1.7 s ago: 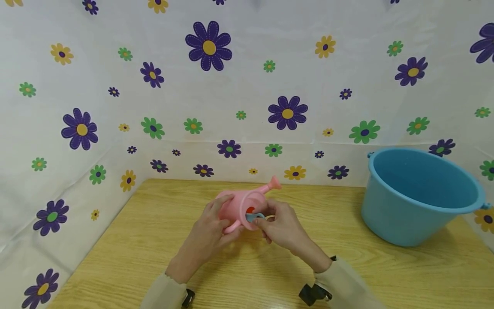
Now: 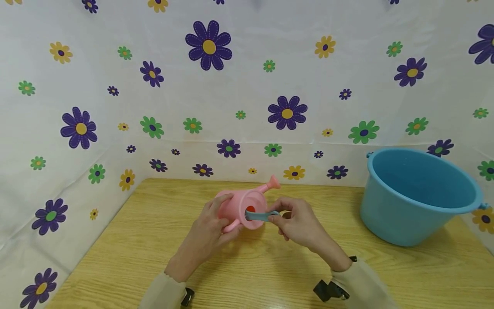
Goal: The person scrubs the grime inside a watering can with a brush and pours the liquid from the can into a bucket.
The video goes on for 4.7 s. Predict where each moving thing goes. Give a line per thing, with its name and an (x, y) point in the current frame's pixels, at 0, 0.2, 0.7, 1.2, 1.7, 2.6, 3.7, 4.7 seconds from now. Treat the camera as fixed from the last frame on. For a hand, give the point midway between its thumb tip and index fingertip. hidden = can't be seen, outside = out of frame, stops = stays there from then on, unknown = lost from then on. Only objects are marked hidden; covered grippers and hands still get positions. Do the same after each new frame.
right hand: (259, 214) (256, 214) (249, 215) (248, 216) (253, 215) (255, 214) (249, 213) (259, 212)

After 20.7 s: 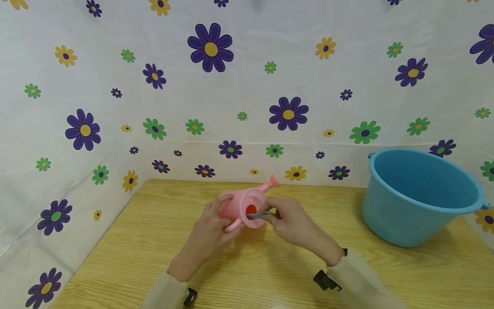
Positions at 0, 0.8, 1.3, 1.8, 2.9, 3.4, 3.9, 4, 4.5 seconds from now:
blue brush with white bristles: (255, 215) (256, 216) (256, 217) (258, 213) (267, 210) (269, 210) stops
right hand: (252, 213) (255, 214) (262, 216) (262, 214) (269, 209) (272, 208) (274, 209) stops

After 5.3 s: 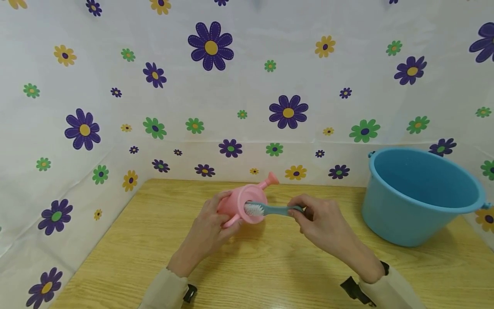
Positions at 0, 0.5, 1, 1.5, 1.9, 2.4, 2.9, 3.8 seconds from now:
blue brush with white bristles: (272, 210) (271, 217) (279, 214) (296, 194) (310, 190) (313, 196) (309, 205) (303, 221)
left hand: (229, 221) (226, 225) (224, 224) (229, 216) (227, 214) stops
right hand: (278, 209) (278, 216) (288, 212) (305, 193) (318, 189) (318, 194) (312, 201) (305, 225)

